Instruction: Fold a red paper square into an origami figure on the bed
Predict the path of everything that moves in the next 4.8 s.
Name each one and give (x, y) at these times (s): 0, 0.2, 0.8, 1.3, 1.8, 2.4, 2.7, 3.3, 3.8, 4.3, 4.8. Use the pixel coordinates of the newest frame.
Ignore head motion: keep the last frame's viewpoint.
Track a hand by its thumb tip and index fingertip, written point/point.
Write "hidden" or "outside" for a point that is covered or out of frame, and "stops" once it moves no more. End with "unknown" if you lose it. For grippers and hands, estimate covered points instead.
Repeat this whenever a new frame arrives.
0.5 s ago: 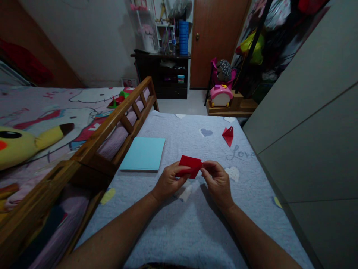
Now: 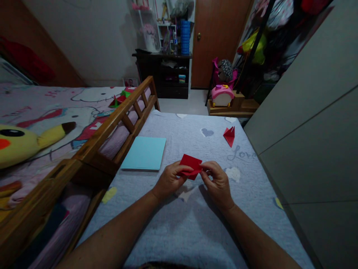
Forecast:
left hand: (189, 175)/(194, 172) (188, 174)/(192, 173) (189, 173)/(192, 171) (192, 177)/(193, 171) (192, 177)/(191, 174) (193, 177)/(192, 174) (192, 176)/(193, 173) (191, 175)/(194, 167) (194, 180)/(195, 171) stops
right hand: (202, 171)/(199, 167) (201, 172)/(196, 168) (201, 171)/(200, 167) (200, 172)/(197, 167) (199, 174)/(196, 168) (197, 174)/(199, 172) (198, 174)/(198, 169) (199, 174)/(195, 164) (199, 174)/(197, 167) (198, 175)/(194, 169) (198, 177)/(192, 173)

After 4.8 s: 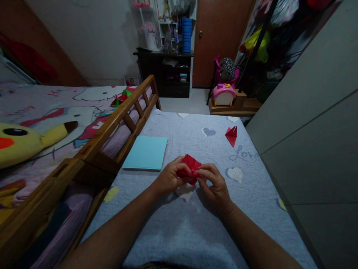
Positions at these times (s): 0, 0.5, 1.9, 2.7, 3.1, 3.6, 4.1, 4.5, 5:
left hand: (195, 178)/(193, 178) (190, 178)/(191, 175) (200, 181)/(198, 181) (198, 180)/(197, 182) (199, 181)/(197, 181) (199, 180)/(197, 181) (197, 178)/(197, 170) stops

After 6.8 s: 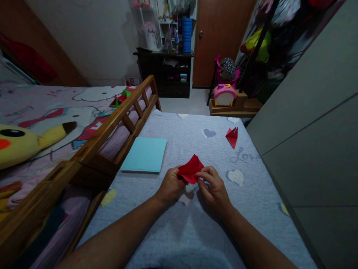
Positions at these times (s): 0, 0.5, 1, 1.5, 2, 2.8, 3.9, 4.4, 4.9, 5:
red folded origami paper: (191, 170) (191, 171) (191, 170) (191, 171) (192, 172) (194, 176) (199, 184) (198, 186) (196, 180) (196, 179)
left hand: (198, 178)/(198, 173) (197, 180)/(198, 173) (198, 180)/(198, 173) (196, 179)/(196, 176) (196, 180)/(195, 178) (197, 184)/(196, 183) (193, 189)/(196, 191) (193, 190)/(197, 191) (194, 187)/(196, 189) (195, 186)/(196, 189)
right hand: (200, 180)/(193, 176) (200, 180)/(193, 177) (200, 180)/(193, 177) (200, 182)/(193, 178) (201, 182)/(195, 178) (204, 177)/(200, 175) (207, 178)/(211, 177) (205, 181)/(206, 181) (209, 176)/(208, 170) (206, 180)/(206, 170)

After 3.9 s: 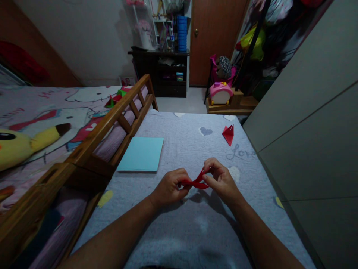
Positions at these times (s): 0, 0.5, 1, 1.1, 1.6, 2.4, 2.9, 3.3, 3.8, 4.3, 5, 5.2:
red folded origami paper: (195, 182) (195, 183) (192, 178) (192, 177) (191, 179) (190, 168) stops
left hand: (190, 187)/(193, 189) (190, 187)/(194, 189) (191, 184)/(193, 187) (191, 184)/(193, 187) (194, 188)/(191, 189) (190, 183)/(181, 161) (183, 173)/(182, 175) (186, 171)/(183, 172) (186, 172)/(184, 172) (184, 172)/(184, 174) stops
right hand: (203, 176)/(207, 174) (202, 178)/(203, 178) (205, 173)/(204, 167) (202, 177)/(202, 168) (196, 182)/(195, 179) (198, 174)/(196, 175) (198, 174)/(196, 172) (197, 174)/(195, 171) (201, 170)/(202, 165) (201, 175)/(198, 175) (198, 174)/(199, 177) (198, 174)/(199, 177)

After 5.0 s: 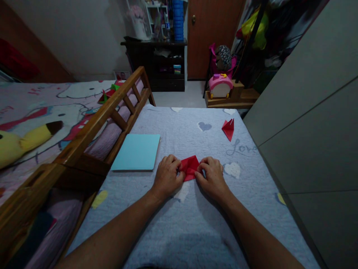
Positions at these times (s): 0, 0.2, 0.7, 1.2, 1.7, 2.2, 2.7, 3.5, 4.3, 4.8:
right hand: (196, 171)/(197, 174) (196, 171)/(197, 174) (197, 172)/(198, 175) (198, 171)/(198, 174) (197, 173)/(198, 175) (198, 171)/(198, 174) (199, 172)/(197, 172) (192, 174)/(184, 171) (205, 180)/(191, 175) (216, 181)/(201, 177)

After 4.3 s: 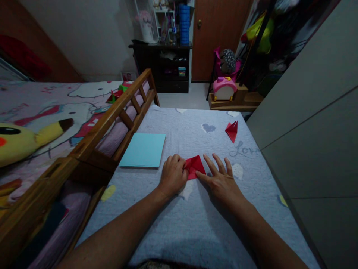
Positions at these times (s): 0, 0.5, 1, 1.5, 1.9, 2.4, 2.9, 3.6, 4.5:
left hand: (186, 168)/(186, 168) (185, 169)/(186, 168) (185, 168)/(186, 169) (185, 168)/(186, 169) (188, 167)/(190, 164) (192, 180)/(187, 157) (191, 180)/(197, 173) (200, 176)/(192, 171) (192, 170)/(191, 171)
right hand: (208, 179)/(195, 174) (219, 180)/(204, 177) (219, 172)/(210, 171) (213, 170)/(207, 160) (202, 173)/(207, 163) (206, 171)/(206, 169) (208, 173)/(204, 173) (206, 171)/(203, 169) (207, 172)/(205, 174)

